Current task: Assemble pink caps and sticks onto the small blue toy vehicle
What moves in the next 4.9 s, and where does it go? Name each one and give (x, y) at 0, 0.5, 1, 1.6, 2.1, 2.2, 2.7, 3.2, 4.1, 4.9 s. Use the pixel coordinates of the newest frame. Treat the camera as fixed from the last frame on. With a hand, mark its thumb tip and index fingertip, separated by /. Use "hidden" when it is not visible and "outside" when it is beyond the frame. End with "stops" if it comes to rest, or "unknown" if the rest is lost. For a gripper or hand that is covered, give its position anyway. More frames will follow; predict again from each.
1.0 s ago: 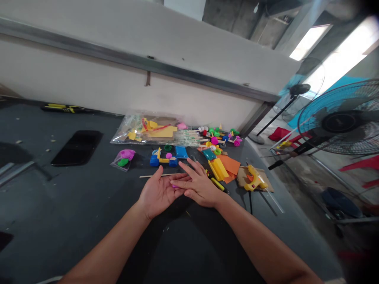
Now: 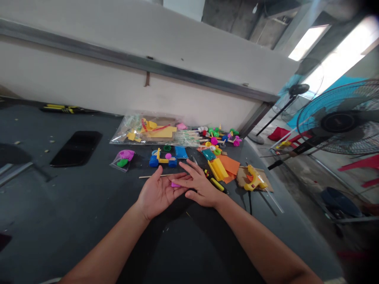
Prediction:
right hand: (183, 196)/(174, 182) (182, 195)/(175, 179) (183, 186)/(181, 183) (186, 180)/(184, 182) (181, 192)/(173, 178) (181, 192)/(173, 177) (182, 189)/(178, 174) (180, 186)/(181, 179) stops

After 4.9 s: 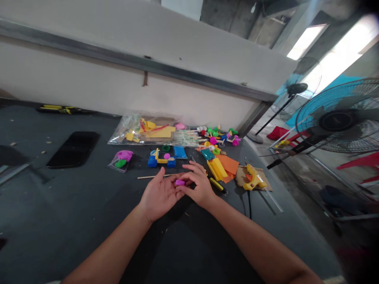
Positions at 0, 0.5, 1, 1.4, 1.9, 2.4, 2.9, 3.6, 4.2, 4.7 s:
small pink clay roll: (180, 182) (179, 183) (176, 187) (175, 187) (177, 184) (177, 185) (176, 186) stops
right hand: (178, 187)/(180, 180) (179, 188)/(179, 179) (182, 194)/(173, 183) (185, 199)/(175, 185) (187, 199)/(176, 179) (183, 202)/(173, 186) (186, 196)/(175, 184) (186, 196)/(175, 185) (183, 199)/(174, 187) (182, 203)/(173, 187)

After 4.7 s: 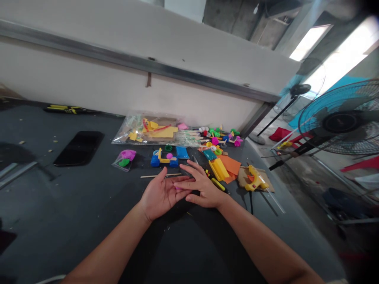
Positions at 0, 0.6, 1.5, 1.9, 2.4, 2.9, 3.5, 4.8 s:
small pink clay roll: (178, 188) (180, 186) (180, 184) (179, 185) (177, 180) (178, 178) (181, 182) (183, 181)
left hand: (169, 169)/(188, 176) (168, 169)/(188, 175) (169, 169)/(188, 174) (172, 170)/(185, 173) (178, 178)/(183, 168) (181, 180)/(186, 170) (183, 184)/(188, 175) (180, 180)/(185, 173)
right hand: (184, 201)/(176, 186) (187, 197)/(178, 182) (184, 187)/(183, 182) (184, 186)/(179, 180) (182, 188)/(180, 173) (183, 189)/(178, 173) (184, 188)/(179, 176) (186, 182)/(185, 179)

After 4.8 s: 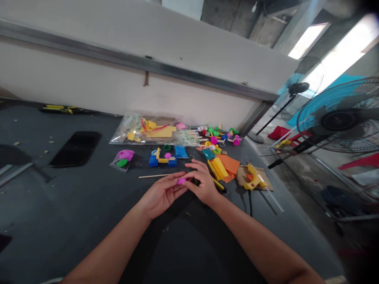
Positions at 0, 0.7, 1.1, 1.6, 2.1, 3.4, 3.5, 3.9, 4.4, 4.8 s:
small pink clay roll: (181, 181) (183, 183) (184, 182) (185, 180) (188, 171) (175, 156) stops
left hand: (179, 180)/(184, 173) (182, 180)/(186, 178) (181, 180)/(186, 178) (183, 181)/(185, 177) (174, 174)/(177, 174) (170, 175)/(169, 162) stops
right hand: (184, 182)/(183, 179) (185, 180)/(185, 178) (183, 186)/(183, 180) (184, 184)/(184, 177) (190, 174)/(191, 172) (174, 157)/(176, 156) stops

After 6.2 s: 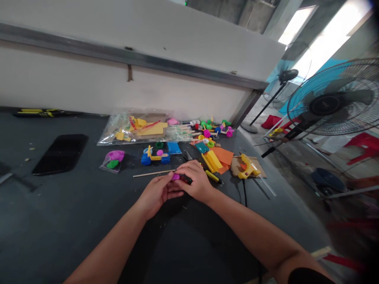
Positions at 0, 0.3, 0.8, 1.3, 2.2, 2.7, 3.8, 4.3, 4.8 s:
small pink clay roll: (176, 177) (174, 176) (169, 190) (170, 181) (169, 181) (169, 181) (169, 180) (168, 176) (168, 177)
left hand: (174, 174)/(180, 177) (172, 174)/(179, 176) (165, 171)/(176, 176) (162, 168)/(178, 172) (157, 167)/(179, 170) (157, 166)/(177, 170) (156, 166)/(176, 170) (154, 164)/(175, 167) (155, 164)/(176, 167)
right hand: (176, 181)/(175, 175) (175, 185)/(170, 171) (175, 188)/(171, 175) (173, 187)/(174, 176) (175, 198)/(165, 180) (176, 197)/(167, 178) (177, 198)/(167, 177) (176, 196)/(167, 173) (175, 193)/(167, 173)

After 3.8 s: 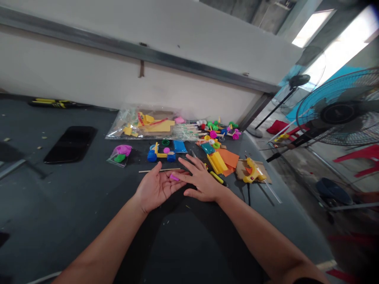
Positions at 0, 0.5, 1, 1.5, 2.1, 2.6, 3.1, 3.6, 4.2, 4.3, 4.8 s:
small pink clay roll: (174, 177) (174, 174) (174, 174) (174, 174) (180, 172) stops
left hand: (163, 163)/(182, 168) (160, 161)/(181, 165) (161, 160)/(182, 166) (162, 160)/(182, 165) (176, 169)/(185, 171) (176, 169)/(185, 172) (178, 169)/(185, 172) stops
right hand: (182, 196)/(173, 175) (181, 194)/(173, 171) (180, 191)/(173, 171) (180, 188)/(173, 170) (183, 175)/(182, 171) (182, 173)/(182, 169) (183, 174)/(181, 170) (182, 175)/(182, 167) (183, 173)/(182, 168) stops

